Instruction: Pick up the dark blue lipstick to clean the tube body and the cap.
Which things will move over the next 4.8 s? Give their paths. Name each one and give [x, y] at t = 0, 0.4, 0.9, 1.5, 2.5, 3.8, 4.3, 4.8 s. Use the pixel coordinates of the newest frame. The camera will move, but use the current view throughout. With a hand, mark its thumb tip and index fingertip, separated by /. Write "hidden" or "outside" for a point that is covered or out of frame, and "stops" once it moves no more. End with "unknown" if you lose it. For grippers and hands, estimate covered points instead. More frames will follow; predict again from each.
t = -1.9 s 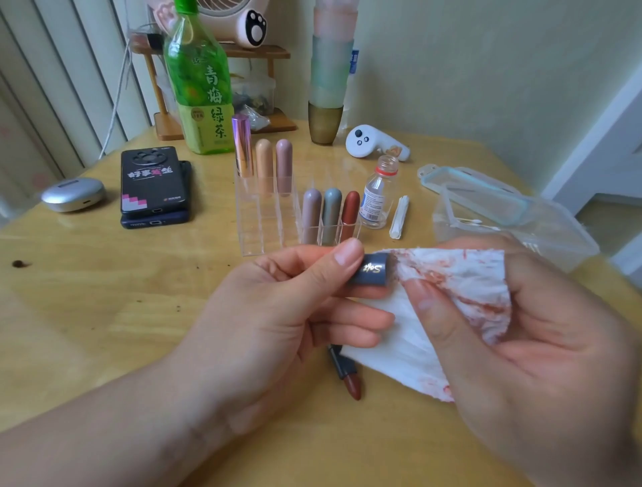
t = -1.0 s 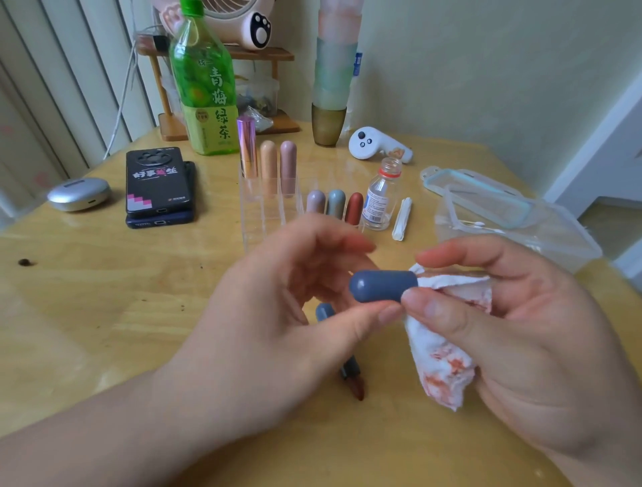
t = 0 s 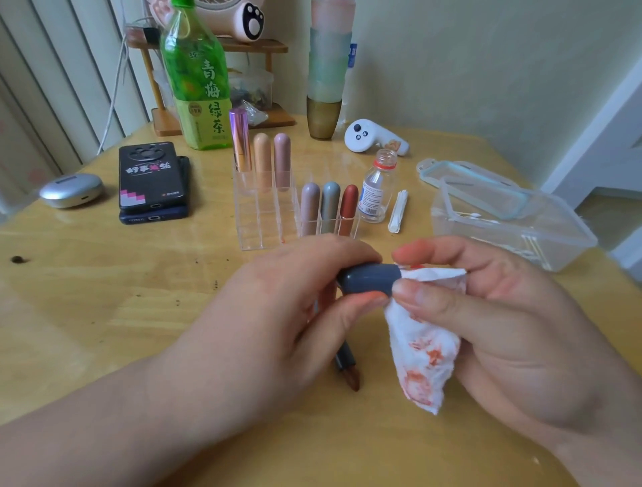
dark blue lipstick cap: [369, 279] [374, 283] [331, 360] [303, 270] [301, 203] [322, 236] [317, 270] [365, 241]
dark blue lipstick tube: [342, 352] [342, 352] [355, 367] [326, 247] [305, 222] [392, 271] [364, 272] [360, 292]
stained white wipe: [425, 334] [416, 307] [473, 300] [473, 309] [371, 375] [361, 384] stops
left hand: [379, 297]/[377, 277] [369, 261]/[364, 320] [336, 379]/[348, 352] [313, 313]/[318, 277] [307, 227]/[317, 209] [330, 242]/[327, 225] [372, 290]/[375, 276] [369, 270]/[395, 274]
right hand: [415, 304]/[400, 268] [392, 306]/[380, 282] [464, 231]/[452, 214] [444, 257]/[468, 238] [379, 325]/[389, 318] [379, 283]/[385, 270] [340, 341]/[378, 295] [368, 318]/[339, 334]

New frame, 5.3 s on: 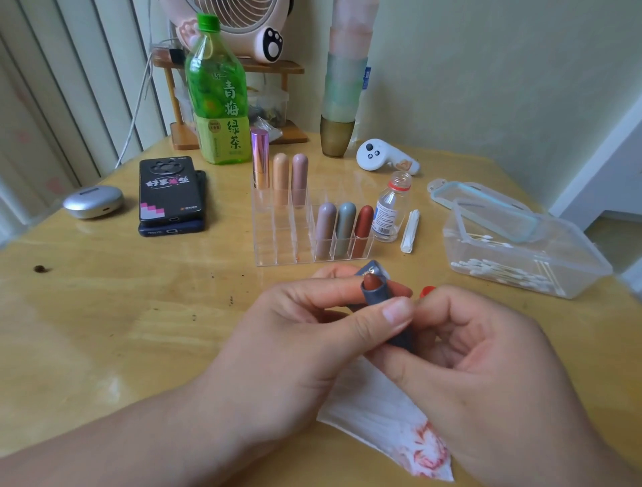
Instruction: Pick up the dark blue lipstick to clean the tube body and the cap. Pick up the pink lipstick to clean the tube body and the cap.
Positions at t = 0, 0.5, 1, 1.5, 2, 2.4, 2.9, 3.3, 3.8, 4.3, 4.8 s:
dark blue lipstick cap: [369, 270] [374, 269] [354, 265] [348, 280] [361, 275] [367, 274] [366, 267] [357, 255] [306, 201] [309, 181] [306, 215]
dark blue lipstick tube: [388, 312] [391, 315] [381, 311] [408, 302] [423, 302] [402, 307] [394, 320] [348, 296] [305, 236] [304, 213] [301, 242]
left hand: [411, 323]/[413, 314] [405, 321]/[416, 315] [404, 316]/[398, 314] [335, 245]/[340, 321] [381, 298]/[330, 258] [374, 295]/[375, 259] [385, 314]/[381, 233] [362, 293]/[350, 211] [314, 239]/[281, 196] [271, 231]/[264, 212] [274, 235]/[268, 222]
right hand: [369, 384]/[389, 350] [364, 367]/[351, 349] [336, 365]/[339, 342] [432, 326]/[425, 311] [415, 338]/[413, 298] [420, 308]/[421, 318] [401, 299]/[391, 331] [347, 278]/[354, 228] [303, 229]/[293, 182] [306, 200]/[293, 158] [297, 230]/[283, 191]

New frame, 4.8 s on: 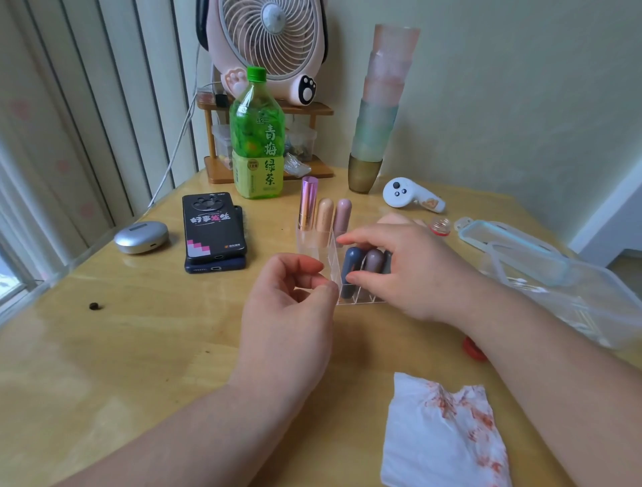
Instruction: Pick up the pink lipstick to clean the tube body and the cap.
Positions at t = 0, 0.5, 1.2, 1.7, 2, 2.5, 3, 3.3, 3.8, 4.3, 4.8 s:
pink lipstick tube: [339, 232] [339, 232] [431, 311] [428, 353] [417, 337] [389, 311] [392, 318] [388, 313] [391, 314] [422, 321] [438, 337]
pink lipstick cap: [343, 211] [343, 209] [475, 278] [486, 331] [542, 300] [461, 333] [433, 344] [444, 332] [428, 342] hidden hidden
left hand: [330, 283]/[325, 271] [331, 283]/[327, 269] [426, 337]/[411, 301] [453, 373]/[451, 357] [433, 366]/[429, 348] [415, 328]/[398, 323] [411, 343]/[397, 330] [411, 336]/[395, 324] [413, 337]/[399, 331] [441, 358]/[428, 331] [445, 355]/[424, 299]
right hand: [345, 275]/[333, 237] [340, 203]/[338, 177] [474, 276]/[471, 245] [506, 332]/[476, 310] [563, 306]/[539, 292] [457, 346]/[476, 322] [424, 354]/[433, 291] [429, 337]/[448, 306] [432, 338]/[413, 329] [441, 355]/[439, 301] [423, 386]/[441, 368]

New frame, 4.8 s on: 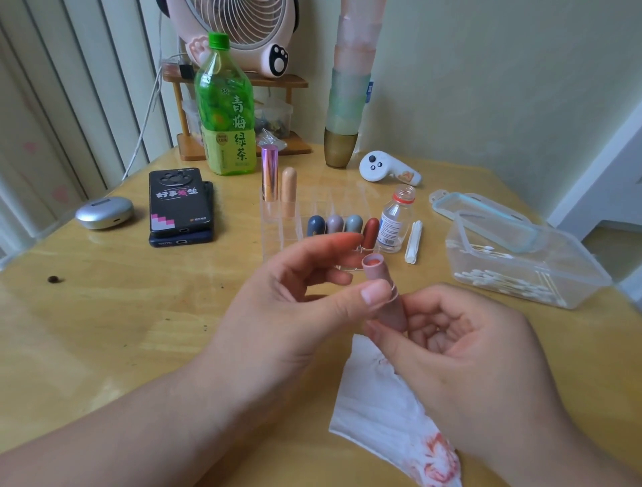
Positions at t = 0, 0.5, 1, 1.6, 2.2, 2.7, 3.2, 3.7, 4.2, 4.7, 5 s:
stained white wipe: [391, 413] [391, 413] [391, 413] [391, 413] [412, 406] [432, 401] [415, 356] [439, 415] [483, 427] [452, 415] [447, 396]
pink lipstick tube: [385, 294] [376, 295] [380, 283] [371, 310] [370, 315] [383, 324] [386, 308] [421, 331] [437, 351] [435, 340] [439, 331]
left hand: [378, 304]/[368, 256] [367, 283]/[370, 289] [392, 302]/[393, 307] [401, 339]/[380, 326] [390, 371]/[364, 346] [412, 370]/[372, 348] [416, 354]/[391, 339] [449, 397]/[430, 382] [434, 364]/[436, 414] [445, 391]/[407, 379] [426, 363]/[425, 386]
right hand: [364, 338]/[380, 320] [375, 336]/[379, 339] [380, 335]/[366, 340] [406, 385]/[407, 339] [444, 392]/[455, 374] [417, 336]/[424, 338] [417, 314]/[412, 326] [459, 358]/[415, 345] [455, 360]/[433, 356] [435, 360]/[439, 349] [452, 350]/[437, 341]

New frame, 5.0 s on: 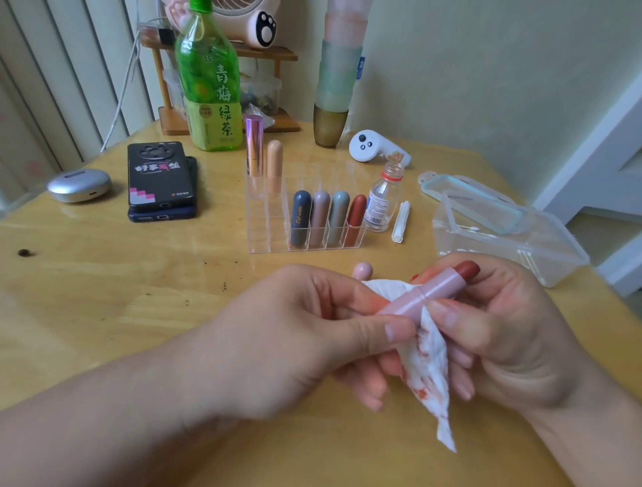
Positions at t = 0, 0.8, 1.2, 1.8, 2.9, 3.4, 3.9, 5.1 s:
stained white wipe: [425, 356] [412, 358] [424, 361] [403, 361] [415, 349] [388, 366] [391, 354] [397, 329]
pink lipstick tube: [421, 300] [403, 292] [407, 273] [395, 291] [424, 295] [410, 310] [422, 326] [419, 306]
left hand: [407, 331]/[405, 354] [408, 348]/[387, 340] [406, 329]/[391, 331] [401, 339]/[367, 322] [415, 336]/[417, 358] [408, 356]/[378, 335] [403, 375]/[386, 332] [398, 298]/[396, 305]
right hand: [433, 315]/[419, 308] [435, 314]/[418, 318] [439, 286]/[394, 280] [421, 299]/[394, 310] [445, 309]/[416, 312] [437, 323]/[411, 302] [440, 350]/[434, 326] [426, 349]/[438, 305]

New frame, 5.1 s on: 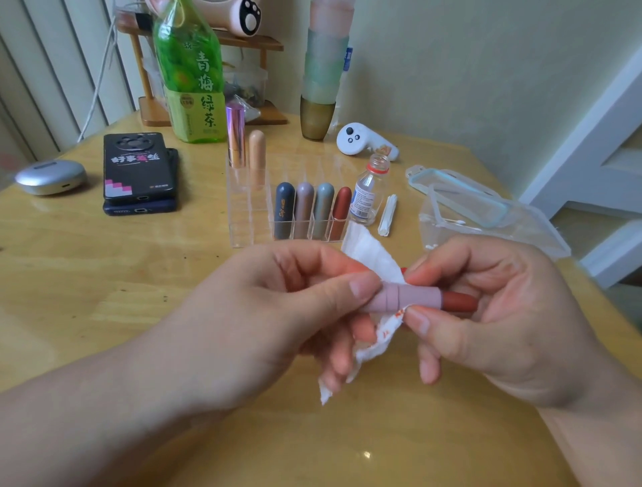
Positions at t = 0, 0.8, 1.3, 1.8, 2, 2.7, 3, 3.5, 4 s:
stained white wipe: [374, 321] [361, 324] [361, 326] [369, 329] [370, 331] [387, 335] [380, 333] [412, 338] [348, 344]
pink lipstick tube: [398, 298] [382, 293] [376, 296] [380, 301] [378, 302] [382, 283] [367, 275] [297, 210] [297, 248]
left hand: [376, 289]/[375, 297] [378, 313]/[371, 282] [365, 309]/[363, 282] [378, 292]/[370, 307] [364, 311]/[364, 307] [372, 317]/[376, 303] [385, 315]/[363, 292] [311, 231]/[292, 228] [306, 265]/[292, 257]
right hand: [404, 341]/[416, 296] [407, 325]/[406, 298] [390, 338]/[394, 305] [398, 338]/[406, 308] [394, 342]/[403, 312] [404, 296]/[371, 274] [372, 301]/[353, 285] [410, 311]/[399, 308] [350, 300]/[348, 319]

